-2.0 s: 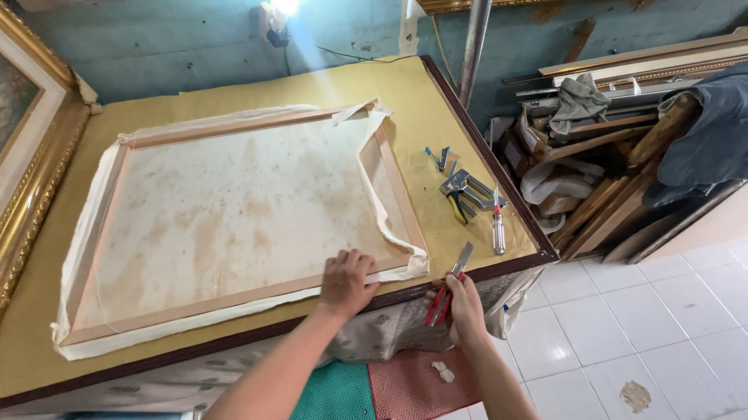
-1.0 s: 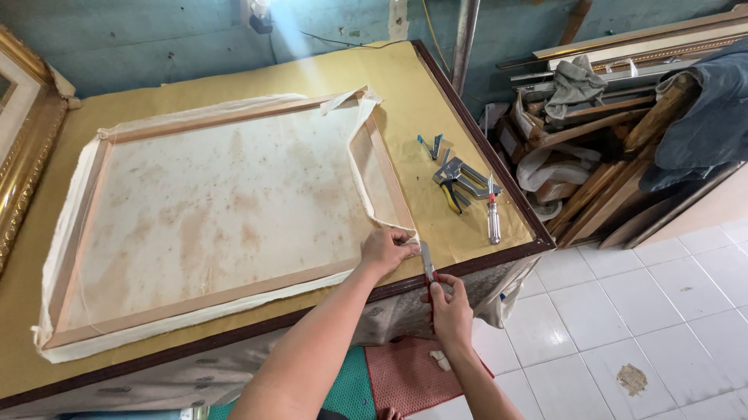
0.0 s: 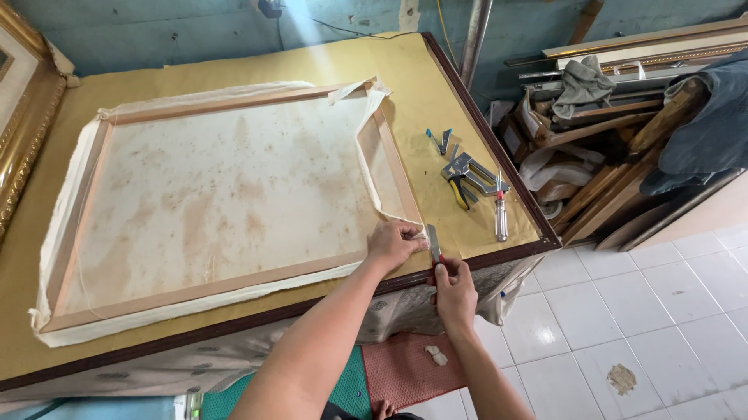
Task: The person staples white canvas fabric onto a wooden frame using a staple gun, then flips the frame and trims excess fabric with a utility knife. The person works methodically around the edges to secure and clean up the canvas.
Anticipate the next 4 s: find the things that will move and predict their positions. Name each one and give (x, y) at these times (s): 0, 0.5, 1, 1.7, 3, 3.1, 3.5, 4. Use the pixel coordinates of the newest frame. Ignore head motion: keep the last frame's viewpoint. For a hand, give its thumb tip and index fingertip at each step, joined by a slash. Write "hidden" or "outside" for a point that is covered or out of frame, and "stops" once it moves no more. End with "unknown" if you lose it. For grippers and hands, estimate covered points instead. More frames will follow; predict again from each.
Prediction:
red utility knife: (437, 261) (436, 267) (435, 268) (405, 284) hidden hidden (194, 326) (103, 387)
long strip of white canvas: (379, 208) (379, 208) (378, 208) (375, 206) (378, 226) (368, 218) (325, 229) (322, 228)
left hand: (424, 242)/(420, 237) (424, 244)/(421, 239) (424, 244)/(420, 239) (422, 236)/(417, 229) (348, 240)/(343, 242) (335, 232)/(332, 230) (200, 303)/(197, 302) (196, 277)/(194, 282)
right hand: (440, 266)/(442, 262) (439, 273)/(440, 269) (439, 275)/(440, 270) (409, 289)/(409, 281) (242, 335)/(239, 335) (222, 332)/(223, 330) (191, 327)/(205, 317) (95, 363)/(104, 354)

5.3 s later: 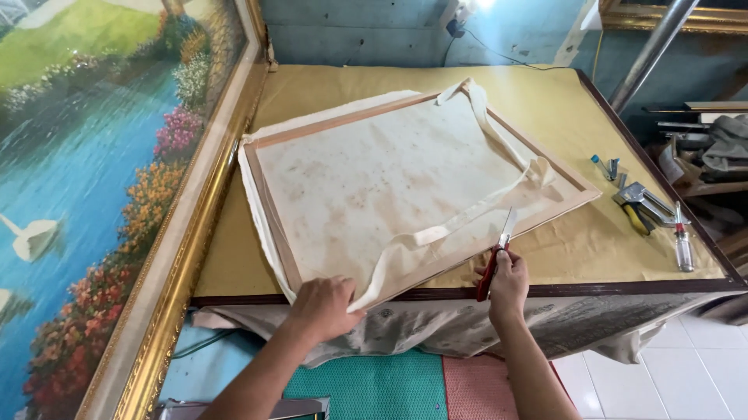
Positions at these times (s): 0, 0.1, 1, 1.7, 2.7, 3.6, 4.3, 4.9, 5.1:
wooden frame with stretched canvas: (392, 184) (395, 185) (431, 170) (433, 170) (426, 167) stops
red utility knife: (497, 254) (512, 250) (574, 240) (607, 270) (587, 278) (588, 281) (568, 290) (563, 317) (571, 326)
long strip of white canvas: (503, 192) (509, 190) (523, 155) (541, 154) (541, 154) (541, 154) (527, 163) (534, 165) (535, 164)
left hand: (364, 312)/(347, 309) (385, 318)/(367, 317) (544, 263)/(531, 257) (545, 257)/(541, 266) (481, 235)/(478, 234) (499, 232)/(479, 228) (534, 271)/(527, 275) (542, 268)/(541, 269) (543, 265)/(544, 269)
right hand: (504, 253)/(502, 254) (518, 248)/(513, 249) (582, 236)/(571, 237) (615, 269)/(599, 269) (596, 276)/(582, 275) (597, 279)/(580, 277) (575, 290)/(564, 286) (569, 318)/(555, 309) (573, 326)/(561, 319)

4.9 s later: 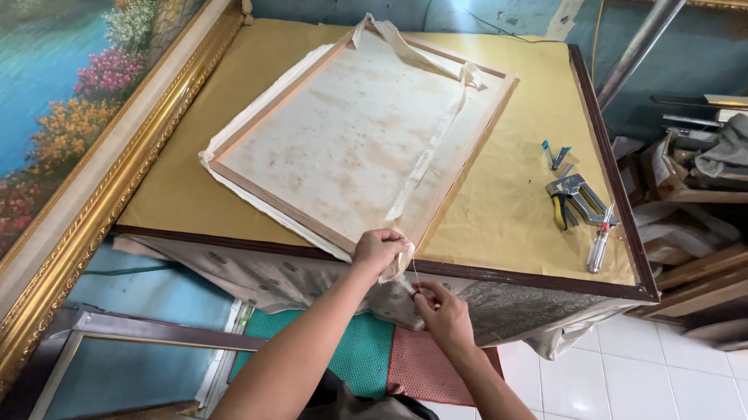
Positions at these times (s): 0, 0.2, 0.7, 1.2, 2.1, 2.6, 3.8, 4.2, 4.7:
wooden frame with stretched canvas: (367, 135) (367, 135) (367, 135) (360, 136) (366, 149) (381, 154) (384, 146) stops
red utility knife: (417, 295) (416, 303) (396, 306) (352, 295) (386, 301) (463, 299) (330, 275) (304, 273) (249, 260)
long strip of white canvas: (435, 142) (433, 142) (420, 150) (400, 158) (403, 160) (454, 151) (407, 162) (384, 155) (342, 149)
left hand: (408, 245)/(408, 246) (406, 243)/(405, 246) (394, 273)/(392, 269) (395, 259)/(391, 256) (349, 258)/(343, 241) (449, 271)/(452, 259) (387, 252)/(374, 232) (342, 238)/(340, 242) (317, 219)/(314, 210)
right hand: (418, 296)/(415, 287) (416, 304)/(411, 296) (396, 307)/(397, 297) (349, 298)/(359, 289) (383, 305)/(394, 297) (460, 298)/(471, 293) (331, 269)/(341, 263) (310, 260)/(320, 256) (249, 256)/(260, 254)

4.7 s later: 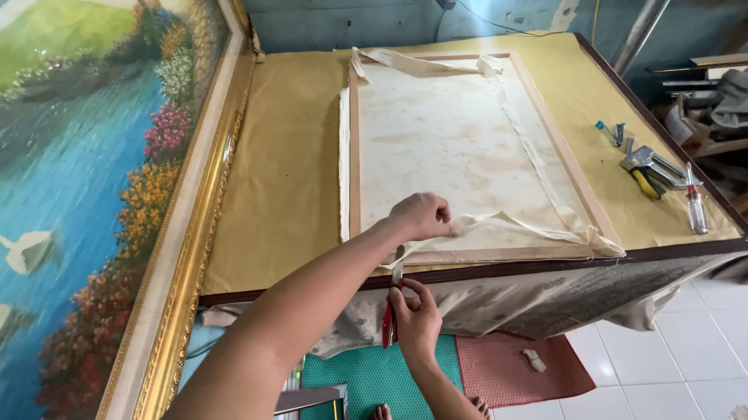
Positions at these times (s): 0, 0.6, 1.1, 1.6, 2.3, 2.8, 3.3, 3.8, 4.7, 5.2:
wooden frame with stretched canvas: (459, 149) (459, 149) (459, 149) (459, 149) (458, 154) (430, 170) (450, 151) (455, 126) (465, 129) (465, 129)
red utility knife: (393, 294) (382, 303) (374, 303) (343, 316) (516, 267) (581, 239) (613, 177) (672, 214) (655, 246) (614, 247)
long strip of white canvas: (528, 152) (512, 157) (522, 159) (519, 159) (553, 133) (553, 133) (553, 133) (553, 133) outside outside
left hand: (458, 235)/(445, 226) (406, 256)/(403, 256) (401, 241)/(406, 247) (399, 227)/(398, 232) (345, 233)/(365, 225) (426, 303)/(423, 274) (543, 284)/(511, 265) (577, 224)/(567, 211) (606, 227)/(597, 222) (608, 223)/(609, 221)
right hand: (394, 291)/(399, 285) (387, 284)/(396, 278) (377, 290)/(381, 284) (345, 307)/(352, 299) (520, 260)/(521, 266) (577, 233)/(574, 239) (603, 176)/(594, 182) (660, 221)/(645, 224) (634, 254)/(627, 249) (589, 246)/(581, 242)

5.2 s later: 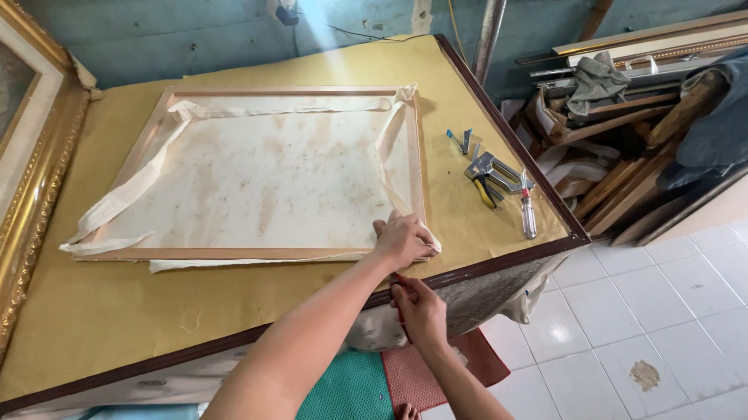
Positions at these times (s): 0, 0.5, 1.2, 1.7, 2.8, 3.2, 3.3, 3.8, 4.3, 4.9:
wooden frame with stretched canvas: (271, 173) (265, 172) (261, 177) (243, 180) (311, 163) stops
red utility knife: (400, 294) (348, 302) (228, 279) (109, 301) (466, 201) (478, 205) stops
long strip of white canvas: (386, 140) (321, 150) (242, 152) (96, 145) (330, 134) (343, 141) (369, 114) (235, 162) (146, 135) (198, 163)
left hand: (433, 250)/(433, 247) (357, 269)/(347, 247) (327, 210)/(329, 210) (285, 165)/(296, 170) (295, 158)/(298, 153) (318, 164)/(322, 157) (365, 160)/(365, 174) (197, 130)/(251, 148) (105, 133)/(117, 121) (100, 213)/(100, 212)
right hand: (397, 286)/(397, 279) (341, 294)/(346, 285) (223, 293)/(231, 281) (87, 303)/(101, 285) (460, 201)/(472, 196) (412, 175)/(407, 180) (399, 140)/(388, 162) (253, 183)/(242, 198) (154, 154)/(158, 130) (161, 172)/(191, 148)

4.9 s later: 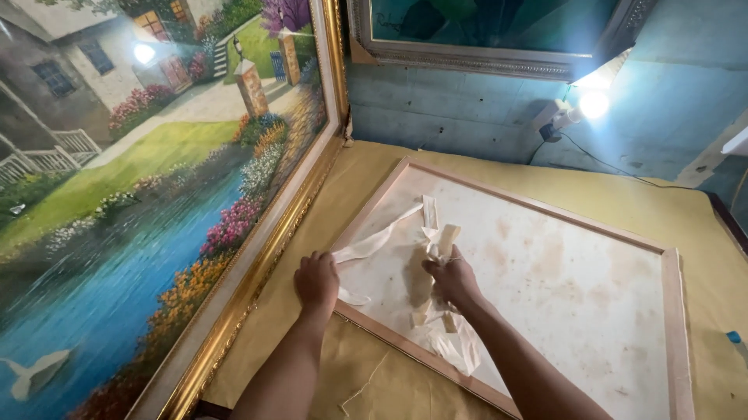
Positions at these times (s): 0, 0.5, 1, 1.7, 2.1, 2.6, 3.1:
wooden frame with stretched canvas: (526, 286) (526, 286) (526, 286) (526, 286) (526, 286) (526, 286) (507, 295)
long strip of white canvas: (435, 262) (414, 295) (411, 366) outside outside outside hidden
left hand: (331, 266)/(330, 265) (372, 383)/(360, 366) outside outside outside (388, 373)/(380, 384) (375, 323)/(373, 328)
right hand: (414, 268)/(439, 250) (425, 247)/(433, 265) outside outside outside outside (424, 373)/(421, 347)

